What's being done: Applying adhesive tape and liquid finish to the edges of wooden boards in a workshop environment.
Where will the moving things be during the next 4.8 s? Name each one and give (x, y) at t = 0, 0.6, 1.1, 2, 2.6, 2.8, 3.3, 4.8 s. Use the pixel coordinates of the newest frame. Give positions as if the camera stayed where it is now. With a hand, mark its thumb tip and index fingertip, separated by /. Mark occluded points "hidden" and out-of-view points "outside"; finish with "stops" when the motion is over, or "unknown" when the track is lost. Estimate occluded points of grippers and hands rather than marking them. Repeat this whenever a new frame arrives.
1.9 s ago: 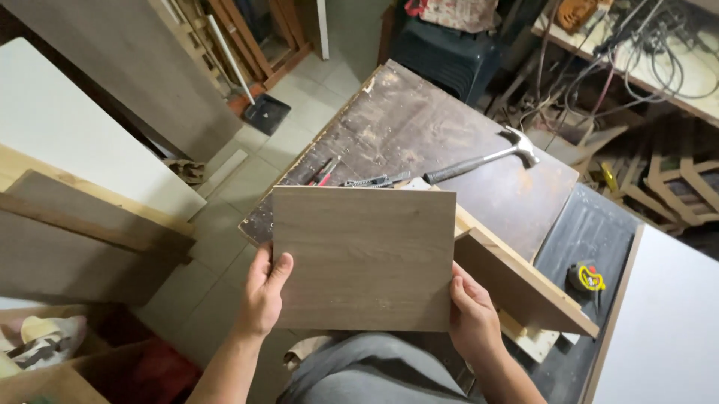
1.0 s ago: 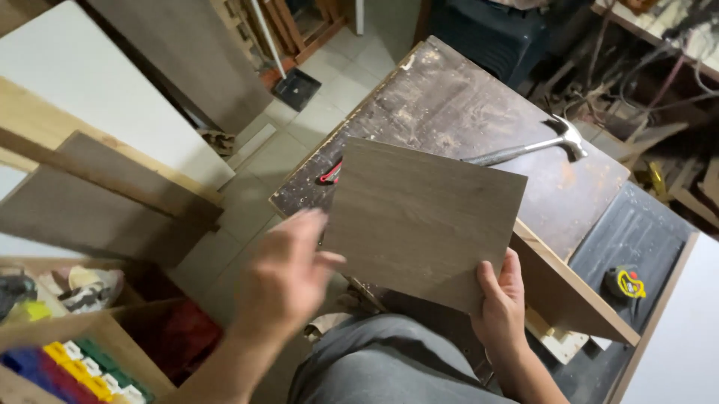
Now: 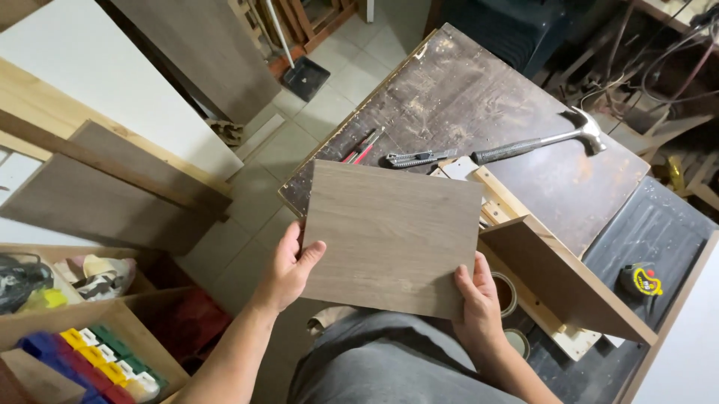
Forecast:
grey-brown wood-grain board: (390, 239) (405, 246) (409, 276) (446, 259) (598, 196) (715, 196) (630, 245) (593, 247)
left hand: (322, 241)/(324, 223) (327, 236)/(331, 198) (332, 223)/(341, 197) (424, 195)/(409, 167) (573, 165)/(555, 98) (703, 158)/(707, 104) (615, 205)/(628, 185) (576, 215)/(593, 198)
right hand: (462, 267)/(456, 253) (475, 273)/(455, 251) (479, 288)/(456, 261) (464, 286)/(418, 299) (620, 248)/(632, 241) (709, 253)/outside (638, 288)/(657, 276) (615, 296)/(616, 287)

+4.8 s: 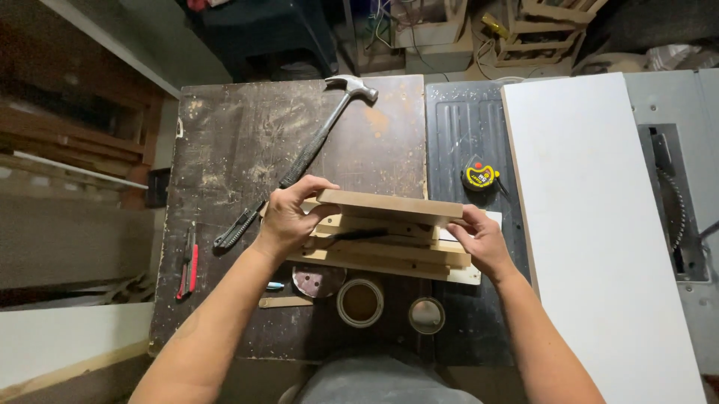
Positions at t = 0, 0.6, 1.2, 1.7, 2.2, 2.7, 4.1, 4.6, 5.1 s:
grey-brown wood-grain board: (393, 249) (398, 256) (340, 256) (241, 327) (207, 355) (158, 392) (210, 361) (273, 279) (377, 248)
left hand: (341, 209)/(336, 188) (359, 258)/(358, 239) (285, 267)/(274, 248) (192, 357)/(194, 337) (173, 394)/(184, 373) (117, 376)/(127, 362) (91, 379)/(181, 333) (196, 268)/(236, 249) (312, 217)/(331, 216)
right hand: (452, 222)/(448, 213) (438, 264)/(439, 256) (405, 265)/(403, 246) (292, 324)/(282, 288) (262, 333)/(255, 301) (233, 347)/(235, 342) (294, 282)/(304, 246) (397, 220)/(365, 263) (470, 221)/(428, 242)

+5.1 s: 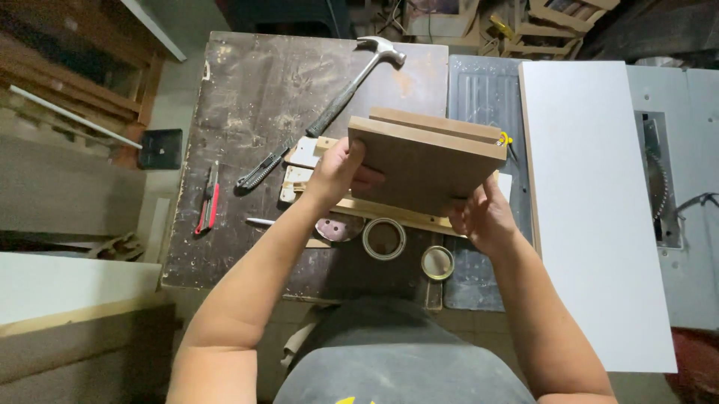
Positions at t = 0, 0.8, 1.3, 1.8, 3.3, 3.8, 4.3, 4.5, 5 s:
grey-brown wood-grain board: (421, 166) (424, 178) (415, 189) stops
yellow and black tape measure: (504, 139) (504, 139) (504, 139) (493, 140) (510, 226) (511, 228) (382, 293) (343, 296) (254, 266)
left hand: (359, 140)/(369, 149) (374, 160)/(383, 163) (366, 182)/(369, 182) (313, 217)/(319, 214) (355, 181)/(348, 179) (354, 183)/(348, 179) (376, 285)/(372, 273) (354, 292)/(352, 270) (249, 269)/(251, 256)
right hand: (493, 164)/(451, 184) (484, 184)/(442, 197) (477, 197)/(438, 212) (481, 157)/(504, 128) (487, 239)/(497, 204) (485, 243)/(496, 209) (376, 317)/(377, 276) (350, 323)/(340, 277) (396, 323)/(405, 302)

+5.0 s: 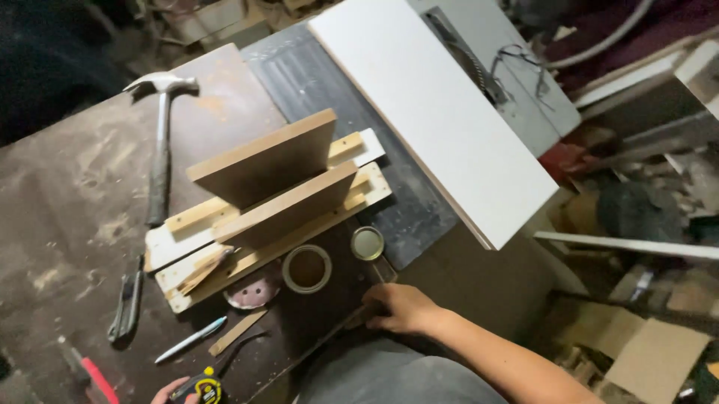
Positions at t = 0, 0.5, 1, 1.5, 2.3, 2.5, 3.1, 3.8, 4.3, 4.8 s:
yellow and black tape measure: (202, 391) hidden hidden hidden hidden hidden (183, 388) stops
beige edge banding strip: hidden hidden hidden (524, 218) (600, 250) (591, 230) (461, 237) (273, 190) (273, 199) (279, 194)
right hand: (369, 324)/(363, 299) (508, 243)/(505, 244) (526, 207)/(533, 218) (528, 220)/(526, 221) (609, 259)/(607, 260) (612, 246)/(611, 245) (494, 217)/(494, 220) (332, 160)/(329, 158) (333, 181)/(323, 179) (339, 178)/(332, 175)

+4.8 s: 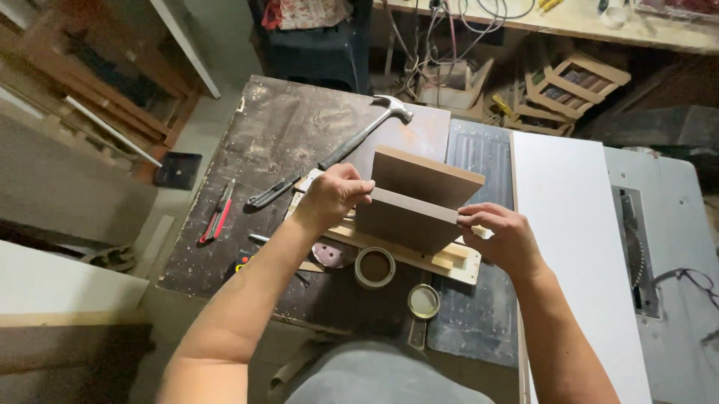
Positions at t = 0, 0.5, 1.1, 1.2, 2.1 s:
beige edge banding strip: (415, 204) (423, 182) (331, 293) (334, 300) (328, 316)
beige edge banding strip: hidden hidden hidden (323, 322) (261, 226)
left hand: (369, 196)/(375, 188) (370, 191)/(370, 186) (304, 324)/(298, 330) (295, 317)/(288, 326) (239, 234)/(234, 236)
right hand: (460, 227)/(458, 221) (470, 212)/(468, 204) (366, 290)/(368, 278) (365, 287)/(362, 279) (345, 327)/(342, 317)

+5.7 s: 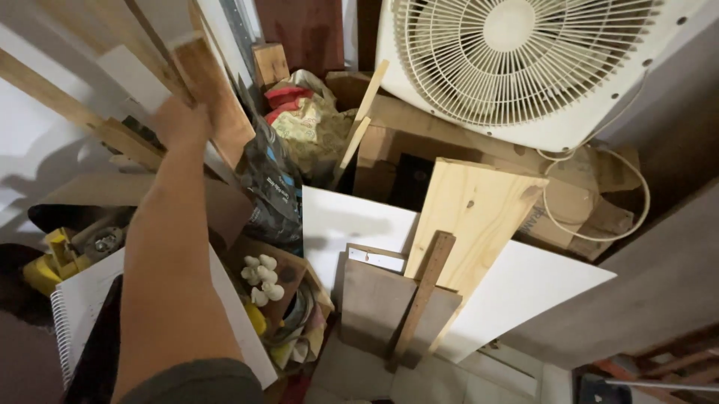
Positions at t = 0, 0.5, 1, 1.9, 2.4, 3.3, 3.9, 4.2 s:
narrow reddish-brown plywood plank: (213, 99) (365, 294) outside outside outside outside stops

